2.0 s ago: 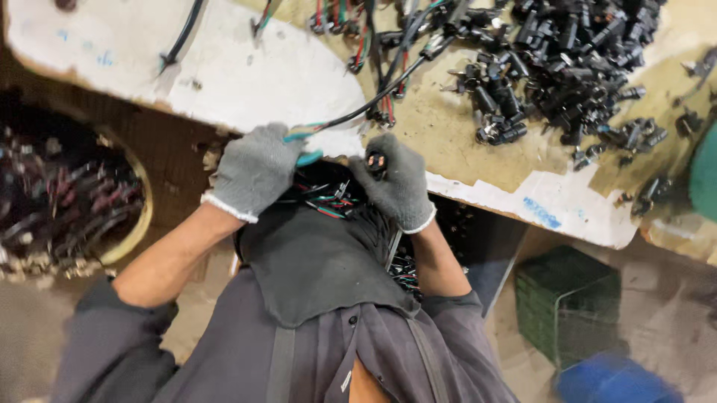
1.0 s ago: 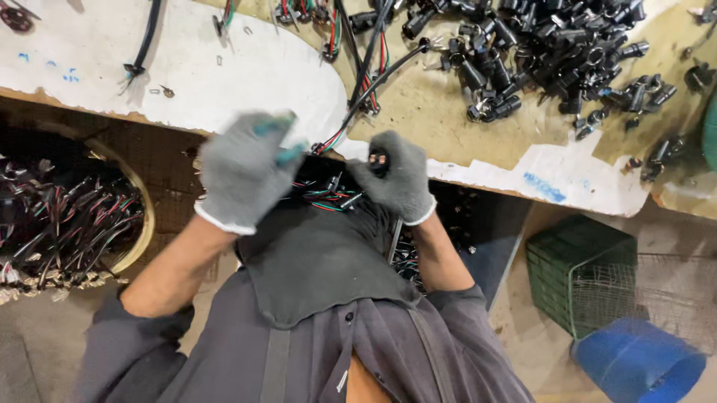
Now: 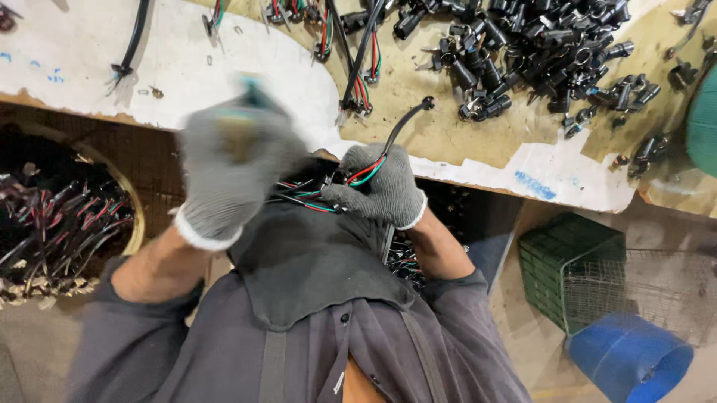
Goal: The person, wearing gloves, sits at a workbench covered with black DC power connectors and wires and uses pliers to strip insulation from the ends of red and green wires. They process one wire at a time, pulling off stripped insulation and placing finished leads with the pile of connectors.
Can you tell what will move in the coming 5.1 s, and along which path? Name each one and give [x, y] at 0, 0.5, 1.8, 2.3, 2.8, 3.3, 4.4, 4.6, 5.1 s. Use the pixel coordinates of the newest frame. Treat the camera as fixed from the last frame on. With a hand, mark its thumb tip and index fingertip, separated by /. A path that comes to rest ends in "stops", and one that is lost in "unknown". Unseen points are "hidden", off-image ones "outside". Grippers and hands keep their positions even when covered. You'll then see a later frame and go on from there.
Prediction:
teal-handled pliers: [241, 118] [349, 224] [229, 47] [221, 103] [307, 140] [293, 157] [288, 265] [368, 170] [242, 96]
black cable with red and green wires: [392, 134] [381, 107] hidden hidden hidden hidden hidden hidden hidden
black cable with red and green wires: hidden hidden [325, 35] [324, 68] [345, 92] [342, 98] [284, 122] [207, 133] hidden
black cylindrical connector: hidden hidden [356, 145] [392, 128] [360, 177] [352, 184] hidden hidden hidden
left hand: [296, 129]/[300, 153] [376, 251]/[370, 242] [292, 89]/[293, 66] [290, 137]/[289, 104] [341, 168]/[351, 143] [330, 176]/[326, 162] [342, 288]/[337, 272] [384, 201]/[364, 187] [274, 108]/[256, 111]
right hand: [324, 197]/[351, 180] [322, 214]/[325, 206] [338, 144]/[356, 128] [378, 143]/[365, 123] [342, 221]/[346, 149] [324, 203]/[340, 167] [313, 221]/[311, 201] [310, 222]/[311, 202] [457, 78]/[471, 60]

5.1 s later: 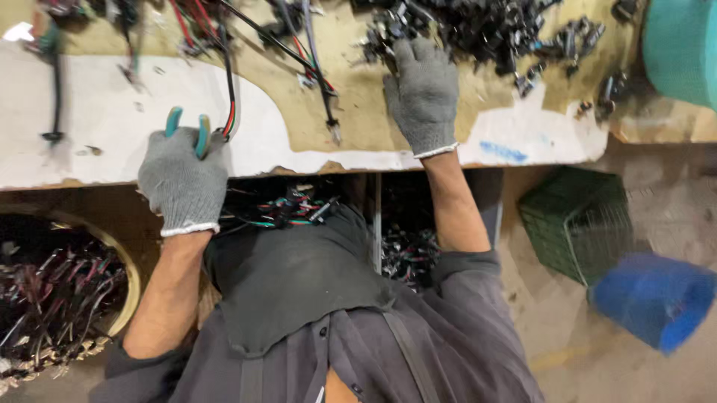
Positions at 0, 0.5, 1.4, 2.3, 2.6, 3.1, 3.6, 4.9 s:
teal-handled pliers: [188, 132] [221, 111] [231, 141] [333, 225] [356, 92] [190, 144] [253, 130] [91, 152]
black cable with red and green wires: [229, 73] [235, 49] [318, 128] [244, 103] hidden hidden hidden hidden
black cylindrical connector: hidden [385, 51] [306, 171] hidden hidden hidden hidden hidden
black cable with red and green wires: hidden hidden hidden hidden hidden [213, 63] [255, 55] [359, 149]
black cylindrical connector: hidden hidden hidden hidden hidden hidden [384, 23] [314, 178]
black cable with red and green wires: hidden hidden hidden hidden hidden [226, 99] [226, 99] [173, 66]
left hand: [224, 136]/[207, 143] [238, 134]/[224, 109] [275, 166]/[275, 130] [333, 248]/[337, 211] [365, 94]/[341, 81] [211, 141]/[202, 137] [257, 147]/[254, 131] [209, 158]/[211, 158]
right hand: [395, 65]/[403, 44] [386, 63]/[389, 58] [293, 214]/[301, 163] [272, 220]/[265, 208] [285, 235]/[282, 222] [381, 68]/[395, 49] [368, 24]/outside [284, 200]/[307, 174]

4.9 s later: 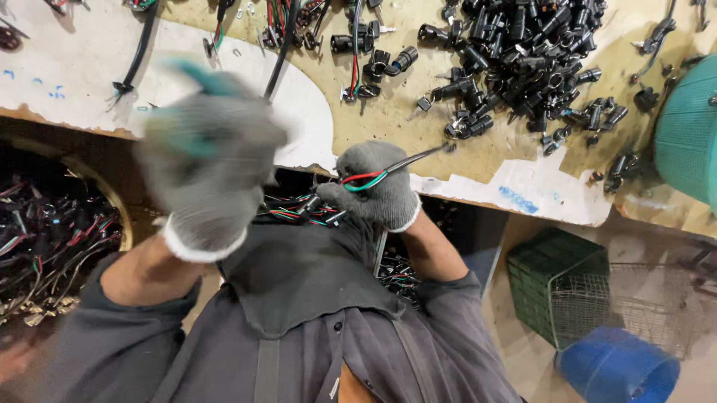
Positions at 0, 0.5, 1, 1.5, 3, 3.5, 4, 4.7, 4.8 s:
teal-handled pliers: [196, 112] [293, 70] [211, 26] [237, 17] [120, 176] [366, 70] [279, 96] [308, 134] [313, 144]
black cable with red and green wires: [398, 166] [297, 207] hidden hidden hidden hidden hidden hidden hidden
black cable with red and green wires: [280, 56] [262, 34] [250, 19] [267, 65] [312, 124] [275, 226] hidden hidden hidden
black cylindrical connector: hidden hidden hidden [421, 94] [319, 197] hidden hidden hidden hidden
black cable with red and green wires: hidden hidden hidden hidden hidden hidden [325, 60] [363, 112] [359, 117]
black cylindrical connector: hidden hidden hidden hidden hidden hidden [367, 51] [350, 175] [348, 180]
left hand: [289, 142]/[291, 142] [336, 124]/[318, 109] [199, 28]/[187, 20] [232, 38]/[223, 17] [279, 197]/[279, 179] [381, 98]/[346, 90] [289, 117]/[286, 101] [335, 161]/[342, 138] [338, 163]/[345, 138]
right hand: [317, 196]/[344, 177] [306, 220]/[309, 211] [407, 138]/[410, 113] [411, 103]/[429, 90] [300, 217]/[318, 190] [305, 251]/[314, 230] [356, 58]/[378, 44] [322, 198]/[333, 142] [322, 201]/[329, 142]

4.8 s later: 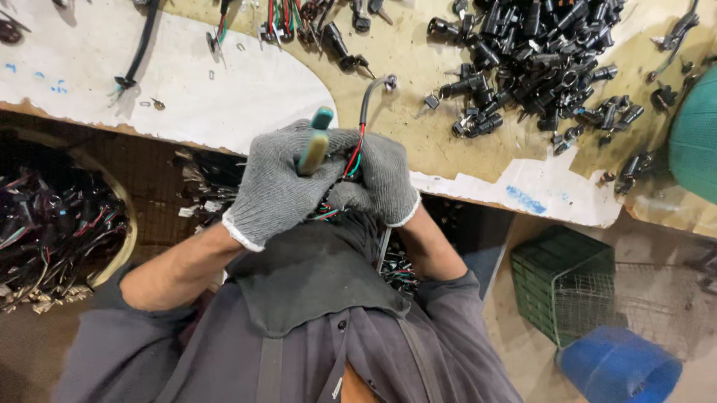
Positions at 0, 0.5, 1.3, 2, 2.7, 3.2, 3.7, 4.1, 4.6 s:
teal-handled pliers: [316, 142] [310, 153] [385, 322] [245, 108] [282, 39] [254, 123] [320, 123] [327, 125] [314, 151]
black cable with red and green wires: [364, 115] [372, 133] [279, 147] hidden hidden hidden hidden hidden hidden
black cable with red and green wires: hidden hidden hidden hidden hidden [333, 67] [332, 65] [334, 65] [361, 95]
black cylindrical connector: hidden hidden hidden [338, 49] [372, 149] [353, 164] [375, 164] [383, 159] [358, 186]
left hand: [341, 162]/[349, 137] [340, 178]/[333, 174] [400, 303]/[401, 278] [266, 120]/[250, 123] [290, 61]/[287, 38] [290, 126]/[286, 106] [328, 140]/[320, 132] [333, 138]/[334, 125] [343, 183]/[356, 154]
right hand: [324, 201]/[333, 140] [330, 220]/[351, 171] [318, 227]/[321, 197] [325, 57]/[340, 43] [340, 146]/[364, 141] [321, 181]/[351, 159] [350, 163]/[371, 156] [357, 157]/[377, 150] [334, 228]/[329, 152]

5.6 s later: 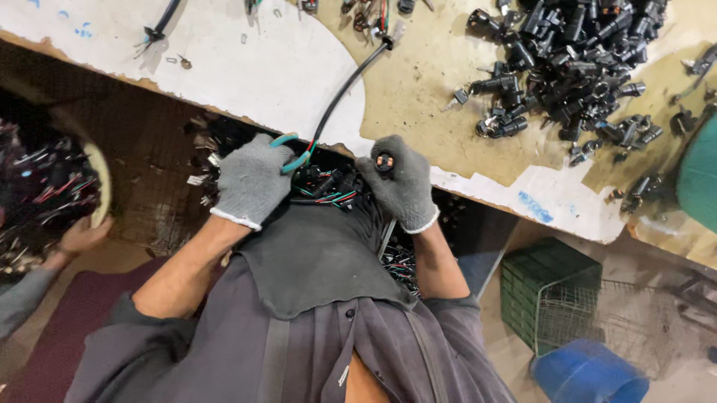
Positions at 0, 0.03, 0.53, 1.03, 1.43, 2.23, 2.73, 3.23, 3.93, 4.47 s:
teal-handled pliers: [290, 152] [291, 152] [297, 152] [333, 143] [261, 161] [329, 42] [328, 79] [343, 71] [282, 104] [274, 107]
black cable with red and green wires: [338, 98] [339, 96] [357, 98] [400, 131] [385, 150] hidden hidden hidden hidden hidden
black cylindrical connector: [384, 162] [383, 164] [376, 175] [361, 187] hidden hidden hidden hidden hidden hidden
black cable with red and green wires: hidden hidden hidden hidden hidden hidden [371, 7] [361, 6] [395, 108] [365, 86]
black cylindrical connector: hidden hidden hidden hidden hidden hidden [474, 48] [434, 119] [365, 165] [358, 169]
left hand: [299, 162]/[289, 161] [300, 161]/[293, 159] [313, 164]/[306, 162] [354, 169]/[346, 154] [326, 212]/[325, 197] [333, 61]/[331, 42] [344, 97]/[330, 88] [342, 88]/[332, 69] [335, 137]/[334, 121] [359, 147]/[342, 142]
right hand: [360, 159]/[379, 153] [358, 161]/[377, 154] [346, 180]/[371, 166] [334, 210]/[362, 179] [323, 194]/[344, 186] [425, 7]/outside [451, 58]/[481, 35] [435, 120]/[410, 113] [339, 180]/[369, 164] [346, 180]/[366, 159]

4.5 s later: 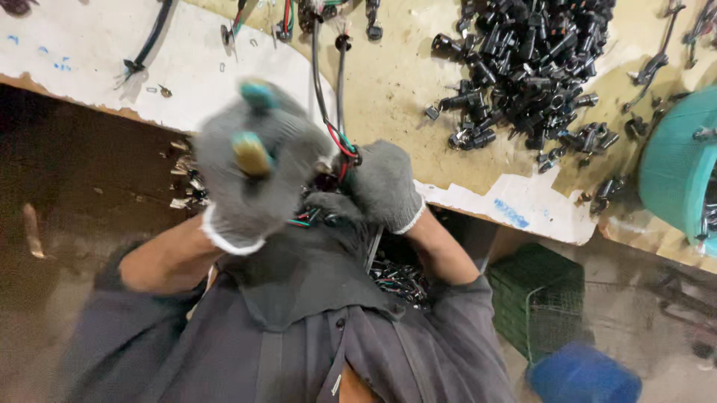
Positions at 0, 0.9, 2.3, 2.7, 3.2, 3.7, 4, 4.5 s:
teal-handled pliers: [253, 129] [275, 47] [219, 82] [321, 146] [235, 166] [278, 15] outside outside
black cable with red and green wires: [341, 106] [263, 191] hidden hidden hidden hidden hidden hidden
black cable with red and green wires: [317, 78] outside [295, 40] [380, 128] [360, 149] [281, 182] hidden hidden
black cylindrical connector: hidden hidden [373, 163] [347, 173] [326, 200] [327, 170] hidden hidden
left hand: [336, 162]/[321, 159] [309, 68]/[281, 65] [279, 115]/[282, 91] [341, 164]/[355, 138] [261, 193]/[294, 203] [339, 37]/[310, 52] outside outside
right hand: [328, 196]/[346, 175] [309, 215]/[302, 203] [362, 154]/[366, 150] [322, 194]/[331, 143] [314, 202]/[318, 188] [311, 213]/[310, 205] [365, 54]/[375, 24] outside

